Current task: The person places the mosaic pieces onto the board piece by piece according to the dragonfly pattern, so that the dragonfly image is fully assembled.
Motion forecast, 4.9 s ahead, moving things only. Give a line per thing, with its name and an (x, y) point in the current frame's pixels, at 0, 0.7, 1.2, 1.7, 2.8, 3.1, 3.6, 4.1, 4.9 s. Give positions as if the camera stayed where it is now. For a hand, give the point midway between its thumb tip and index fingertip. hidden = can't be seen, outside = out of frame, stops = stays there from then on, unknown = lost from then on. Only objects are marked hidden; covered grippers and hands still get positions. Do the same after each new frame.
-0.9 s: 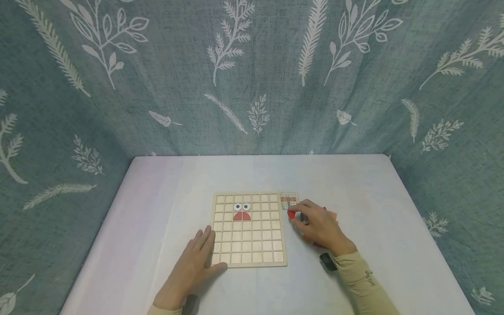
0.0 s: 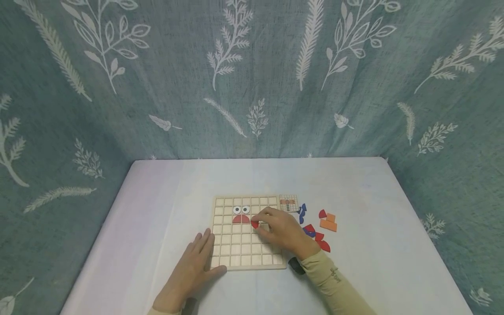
red quarter-circle tile: (255, 224) (238, 228) stops
right hand: (248, 223) (233, 228) (231, 230) (231, 231) (230, 228) (228, 228) (229, 228) (251, 232) (313, 232)

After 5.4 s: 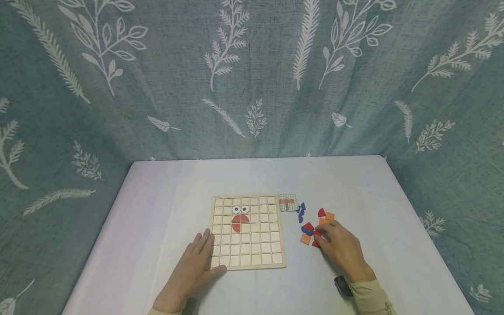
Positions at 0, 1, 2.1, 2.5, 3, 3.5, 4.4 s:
red quarter-circle tile: (317, 234) (316, 233) (318, 231) (318, 230) (315, 225) (298, 220) (267, 220)
right hand: (310, 234) (307, 235) (312, 230) (311, 233) (306, 226) (290, 220) (258, 220)

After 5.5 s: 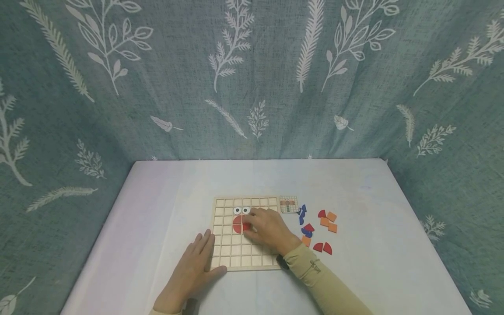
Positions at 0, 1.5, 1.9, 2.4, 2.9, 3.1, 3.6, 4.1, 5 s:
right hand: (237, 226) (237, 228) (237, 228) (251, 221) (279, 215) (292, 216) (316, 220) (325, 224) (321, 222)

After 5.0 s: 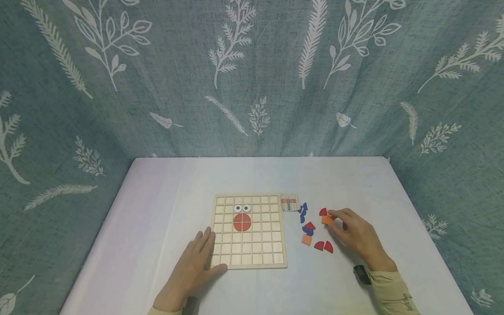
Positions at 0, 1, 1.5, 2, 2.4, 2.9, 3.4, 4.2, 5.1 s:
orange square tile: (330, 221) (288, 214) (269, 209) (259, 211) (256, 217) stops
right hand: (322, 220) (281, 213) (262, 210) (251, 211) (248, 216) (247, 217) (248, 216) (281, 205) (324, 211)

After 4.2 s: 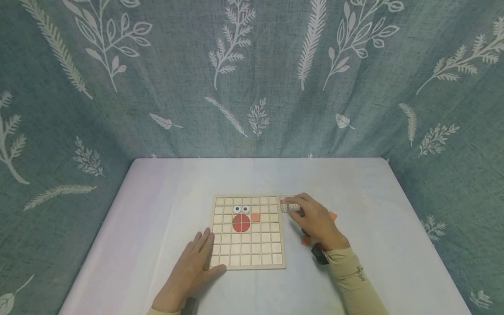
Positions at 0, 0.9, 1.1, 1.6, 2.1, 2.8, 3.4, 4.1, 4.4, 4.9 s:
orange square tile: (333, 216) (333, 216) (333, 216) (332, 216) (332, 216) (318, 212) (290, 214) (267, 220) (264, 222) (257, 225)
right hand: (281, 206) (324, 212) (326, 214) (325, 216) (326, 215) (310, 213) (284, 214) (261, 221) (257, 223) (250, 224)

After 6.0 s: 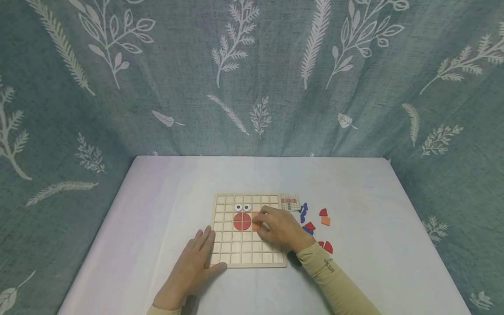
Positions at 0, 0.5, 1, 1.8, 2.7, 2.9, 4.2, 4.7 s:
orange square tile: (326, 220) (326, 220) (326, 220) (326, 220) (325, 221) (325, 221) (316, 207) (287, 208)
right hand: (249, 224) (253, 223) (283, 214) (320, 221) (320, 222) (320, 222) (309, 210) (280, 209)

